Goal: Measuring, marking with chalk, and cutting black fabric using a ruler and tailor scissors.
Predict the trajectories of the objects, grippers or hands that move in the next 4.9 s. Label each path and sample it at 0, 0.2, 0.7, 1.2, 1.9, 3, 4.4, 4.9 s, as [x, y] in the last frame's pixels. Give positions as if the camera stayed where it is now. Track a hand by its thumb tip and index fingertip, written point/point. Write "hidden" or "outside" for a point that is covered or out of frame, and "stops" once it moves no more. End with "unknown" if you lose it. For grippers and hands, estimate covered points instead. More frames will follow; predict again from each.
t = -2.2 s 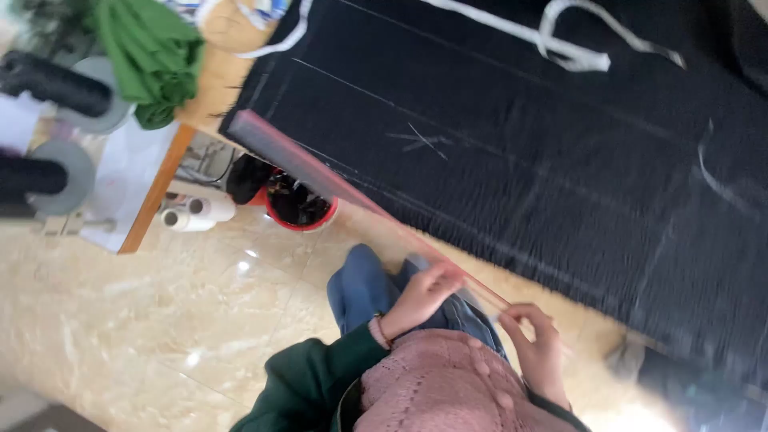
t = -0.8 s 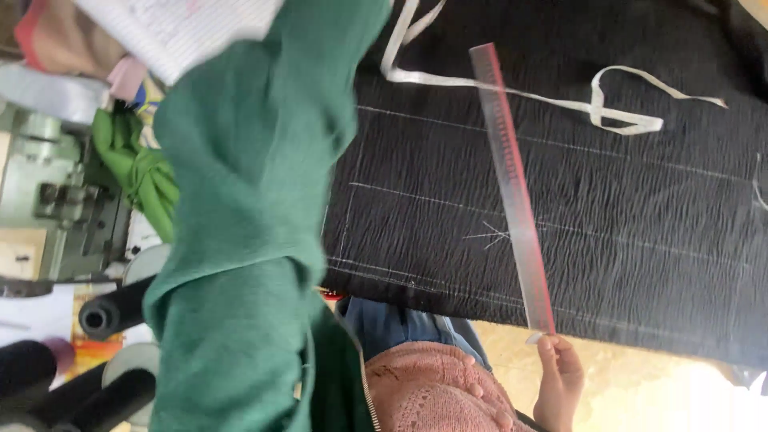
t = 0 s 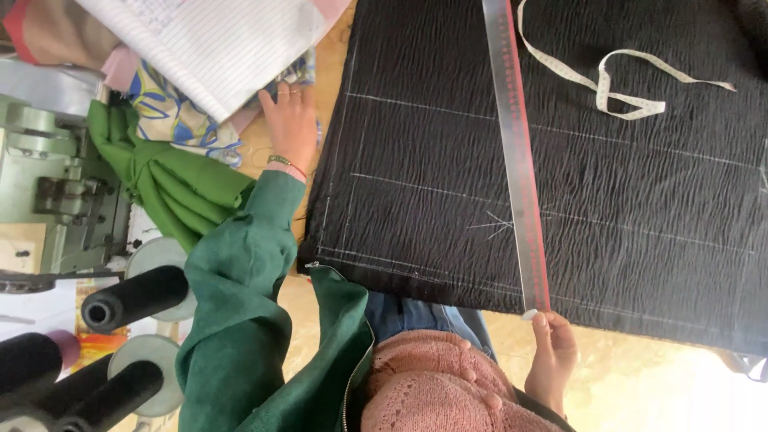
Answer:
clear ruler with red edge: [518, 162] [509, 168] [446, 171] [454, 220] [685, 345] [694, 229] [411, 240] [378, 234]
white tailor's chalk: [529, 314] [522, 313] [496, 322] [524, 366] outside outside [543, 298] [512, 278]
blue and white floral fabric: [198, 126] [206, 121] [266, 115] stops
left hand: [303, 107]/[307, 103] [296, 115]/[297, 97] [403, 205]/[402, 188] [487, 300]/[494, 287] outside [759, 330]/[747, 324] [524, 296]/[532, 292] [459, 274]/[470, 267]
right hand: [537, 315]/[533, 320] [528, 314]/[524, 320] [498, 322]/[500, 325] [525, 363]/[527, 363] outside outside [550, 290]/[547, 292] [517, 272]/[515, 275]

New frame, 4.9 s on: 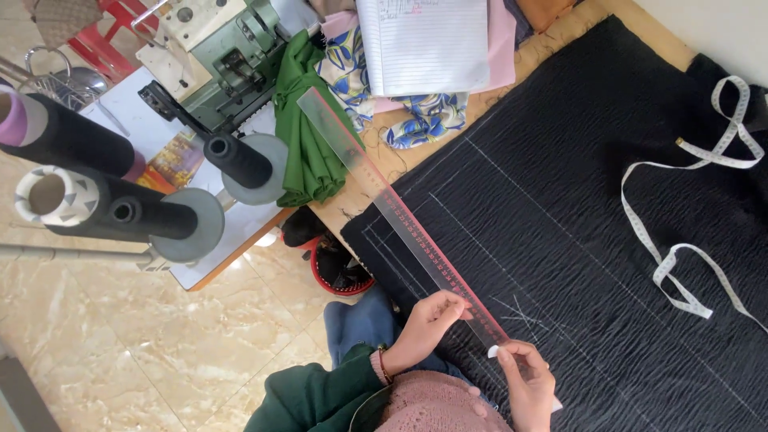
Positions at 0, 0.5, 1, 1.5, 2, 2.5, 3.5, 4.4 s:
white tailor's chalk: [493, 352] [500, 338] stops
left hand: [461, 305]/[471, 308] [473, 288]/[478, 296] stops
right hand: [501, 349]/[498, 351] [509, 335]/[506, 338] stops

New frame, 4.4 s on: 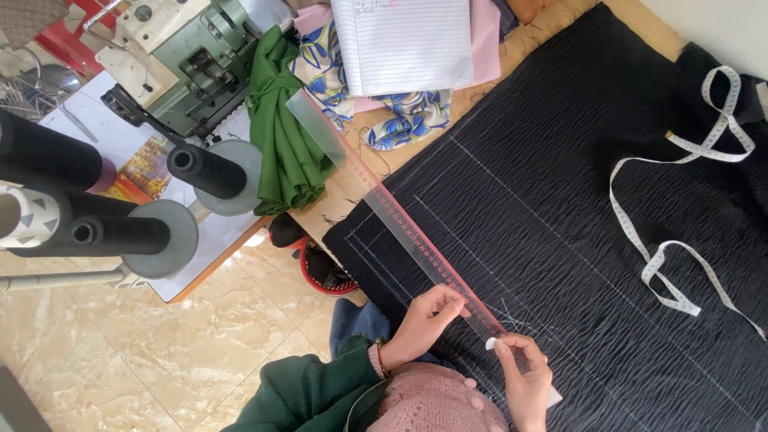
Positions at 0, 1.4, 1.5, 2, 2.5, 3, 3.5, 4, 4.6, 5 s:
clear ruler with red edge: [408, 234] [408, 235] [408, 235] [410, 235] [409, 235] [411, 237] [406, 253] [448, 290] outside outside
white tailor's chalk: [491, 343] [492, 344] [492, 343] [492, 344] [492, 343] [492, 347] [488, 361] [514, 408] outside outside
left hand: [460, 301]/[467, 306] [461, 303]/[467, 306] [461, 303]/[467, 306] [460, 302]/[466, 308] [462, 302]/[466, 306] [461, 307]/[467, 311] [455, 322]/[461, 326] [455, 294]/[463, 300] outside outside
right hand: [499, 343]/[499, 344] [501, 343]/[501, 343] [501, 344]/[500, 343] [502, 344]/[500, 344] [502, 344]/[500, 344] [502, 347]/[500, 347] [498, 360]/[494, 362] [522, 410]/[519, 413] outside outside

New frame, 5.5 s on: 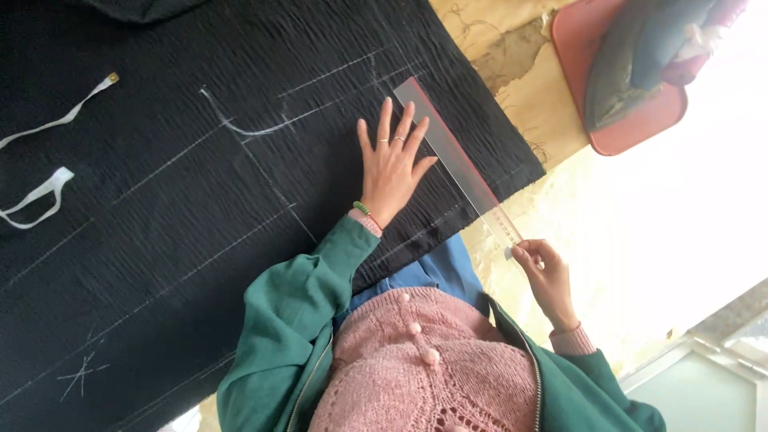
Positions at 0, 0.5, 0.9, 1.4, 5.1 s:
white tailor's chalk: [509, 252] [497, 242] [498, 241] [501, 238] hidden
right hand: [510, 247]/[514, 247] [497, 235]/[499, 236] [497, 235]/[500, 236] [501, 233]/[507, 233] unknown

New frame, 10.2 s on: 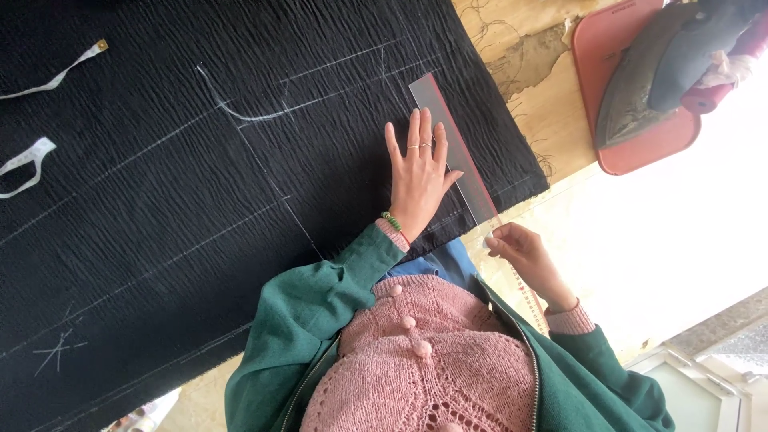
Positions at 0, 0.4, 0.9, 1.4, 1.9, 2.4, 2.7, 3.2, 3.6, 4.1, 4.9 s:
clear ruler with red edge: [486, 220] [487, 221] [480, 215] [477, 208] [480, 210] [331, 161] [298, 127] stops
white tailor's chalk: [487, 241] [488, 244] [490, 214] [491, 182] [491, 252] [459, 148] [429, 90] [455, 60] [486, 79] [489, 78] [500, 77]
left hand: [460, 173]/[442, 126] [461, 175]/[441, 128] [459, 176]/[441, 130] [460, 176]/[440, 131] [462, 189]/[462, 137] [307, 157]/[272, 165] [262, 132]/[226, 130] [272, 140]/[253, 129] [265, 138]/[250, 132] [266, 136]/[248, 129] [280, 137]/[250, 124]
right hand: [484, 241]/[487, 239] [484, 243]/[487, 241] [504, 226]/[508, 221] [490, 185]/[497, 182] [487, 250]/[492, 254] [456, 152]/[460, 145] [428, 92]/[435, 86] [457, 61]/[466, 61] [487, 76]/[494, 80] [489, 77]/[496, 79] [499, 73]/[507, 75]

